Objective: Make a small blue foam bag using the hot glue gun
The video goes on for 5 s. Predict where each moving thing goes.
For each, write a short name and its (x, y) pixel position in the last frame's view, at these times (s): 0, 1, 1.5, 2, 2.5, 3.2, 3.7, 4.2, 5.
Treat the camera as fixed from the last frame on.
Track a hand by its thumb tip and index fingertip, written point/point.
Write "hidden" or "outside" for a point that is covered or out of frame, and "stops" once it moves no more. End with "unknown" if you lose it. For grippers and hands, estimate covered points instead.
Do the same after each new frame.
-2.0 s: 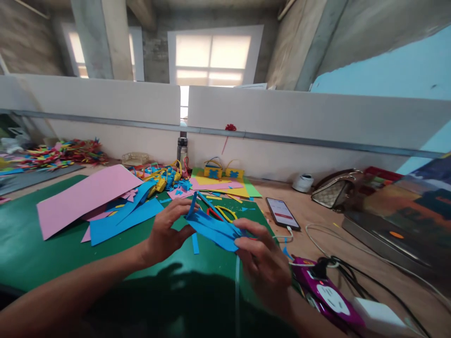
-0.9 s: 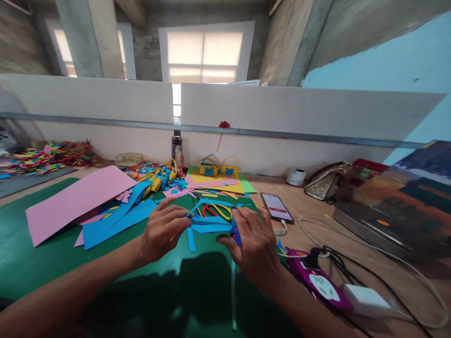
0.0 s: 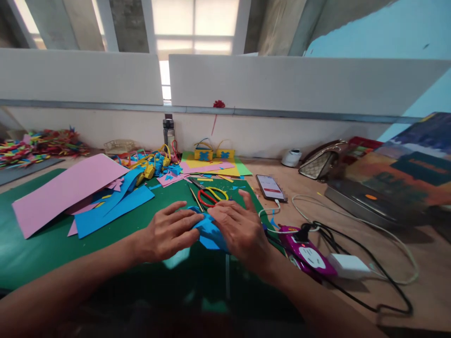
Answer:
small blue foam bag: (210, 233) (206, 228) (201, 237) (200, 240) (202, 231) (202, 229) (206, 237) (209, 240) (209, 236)
left hand: (194, 238)/(197, 236) (195, 223)/(196, 220) (189, 233)/(196, 236) (192, 237)/(197, 245) (186, 224)/(191, 231) (198, 238)/(197, 243) (196, 239)/(198, 245) (195, 240)/(200, 244) (195, 234)/(196, 241)
right hand: (215, 216)/(206, 215) (218, 216)/(208, 218) (207, 231)/(201, 229) (203, 243)/(205, 246) (213, 231)/(215, 240) (206, 238)/(200, 243) (211, 230)/(205, 234) (214, 223)/(203, 227) (217, 222)/(210, 228)

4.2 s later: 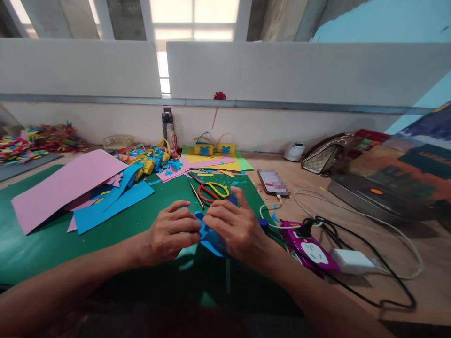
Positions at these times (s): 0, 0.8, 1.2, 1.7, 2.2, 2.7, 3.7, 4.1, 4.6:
small blue foam bag: (209, 237) (209, 233) (206, 235) (207, 232) (210, 227) (212, 231) (203, 236) stops
right hand: (215, 220)/(204, 223) (217, 219)/(211, 224) (210, 224)/(203, 227) (215, 220)/(207, 224) (219, 209)/(209, 212) (217, 214)/(210, 219) (209, 228)/(201, 233) stops

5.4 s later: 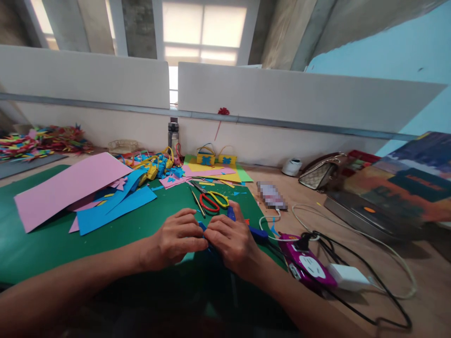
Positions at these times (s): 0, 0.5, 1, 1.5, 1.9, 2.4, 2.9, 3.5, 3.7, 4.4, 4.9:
small blue foam bag: (209, 244) (211, 246) (209, 242) (206, 240) (209, 239) (205, 238) (205, 238) (205, 239) (209, 237) (205, 237) (212, 231)
left hand: (198, 245)/(207, 248) (199, 245)/(207, 247) (202, 238)/(203, 238) (197, 237)/(200, 243) (197, 237)/(199, 243) (198, 238)/(199, 244) (200, 238)/(200, 241) (198, 239)/(197, 245) (197, 236)/(197, 242) (197, 238)/(198, 244) (197, 231)/(196, 240)
right hand: (209, 234)/(204, 239) (210, 230)/(206, 237) (214, 231)/(206, 237) (213, 234)/(203, 240) (215, 225)/(208, 230) (211, 233)/(203, 239) (211, 230)/(204, 235) (213, 233)/(206, 239) (218, 223)/(212, 230) (212, 233)/(204, 239) (224, 214)/(217, 222)

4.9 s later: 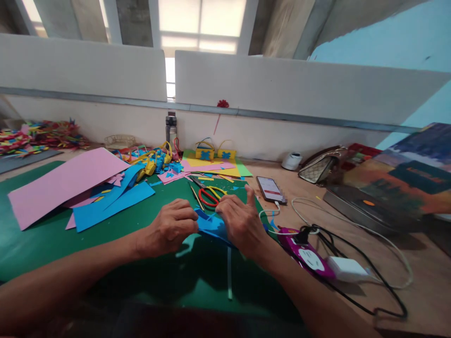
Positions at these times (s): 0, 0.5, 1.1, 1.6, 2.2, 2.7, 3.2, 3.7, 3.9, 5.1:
small blue foam bag: (211, 225) (213, 214) (205, 198) (202, 220) (198, 225) (198, 233) (193, 242) (188, 246) (193, 241) (201, 236)
left hand: (196, 226)/(195, 235) (188, 208)/(191, 212) (183, 197)/(182, 201) (210, 205)/(217, 201) (203, 206)/(205, 211) (208, 217)/(207, 221) (207, 218)/(202, 225) (210, 222)/(201, 229) (208, 221)/(203, 232) (204, 223)/(199, 234)
right hand: (224, 208)/(216, 216) (234, 195)/(225, 190) (231, 204)/(225, 201) (221, 215)/(209, 219) (216, 214)/(209, 211) (214, 216)/(210, 219) (208, 221)/(208, 224) (206, 224)/(206, 229) (208, 222)/(208, 228) (212, 223)/(209, 231)

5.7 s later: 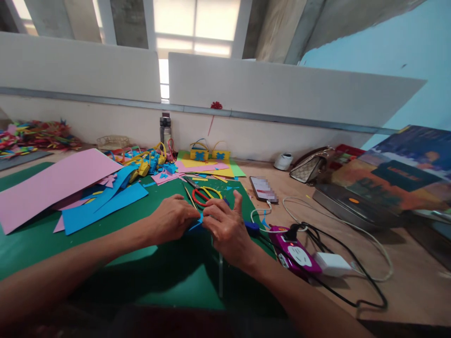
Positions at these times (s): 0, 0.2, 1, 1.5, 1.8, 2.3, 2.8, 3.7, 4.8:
small blue foam bag: (196, 227) (196, 222) (194, 201) (195, 201) (195, 206) (199, 227) (201, 230) (192, 212) (194, 222)
left hand: (196, 216)/(194, 225) (194, 213)/(195, 221) (167, 174)/(180, 161) (176, 200)/(177, 197) (175, 203)/(176, 203) (177, 216)/(183, 220) (179, 221)/(184, 226) (176, 199)/(174, 206) (184, 217)/(189, 197)
right hand: (208, 217)/(203, 228) (207, 216)/(204, 227) (220, 200)/(217, 206) (217, 202)/(215, 206) (217, 203)/(212, 204) (213, 208)/(207, 198) (213, 211)/(212, 196) (201, 220)/(200, 207) (203, 220)/(198, 216)

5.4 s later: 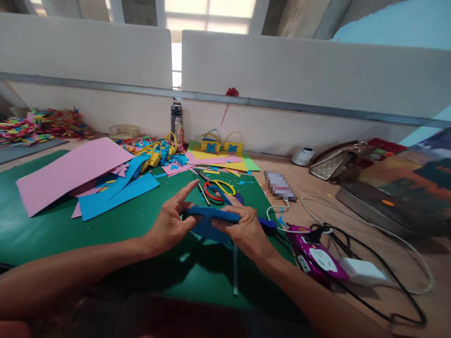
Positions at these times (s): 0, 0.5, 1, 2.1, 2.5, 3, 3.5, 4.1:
small blue foam bag: (211, 223) (210, 225) (210, 225) (207, 214) (201, 210) (209, 209) (210, 223) (207, 221)
left hand: (200, 218)/(197, 182) (206, 219)/(202, 221) (203, 222)/(207, 218) (199, 212)/(208, 198) (201, 206)/(198, 193) (191, 208)/(202, 201) (200, 223)/(213, 217) (207, 220)/(209, 213)
right hand: (211, 220)/(209, 220) (210, 220)/(210, 221) (218, 213)/(212, 216) (223, 214)/(210, 206) (223, 217)/(207, 213) (235, 204)/(232, 198) (216, 223)/(216, 221) (220, 221)/(218, 229)

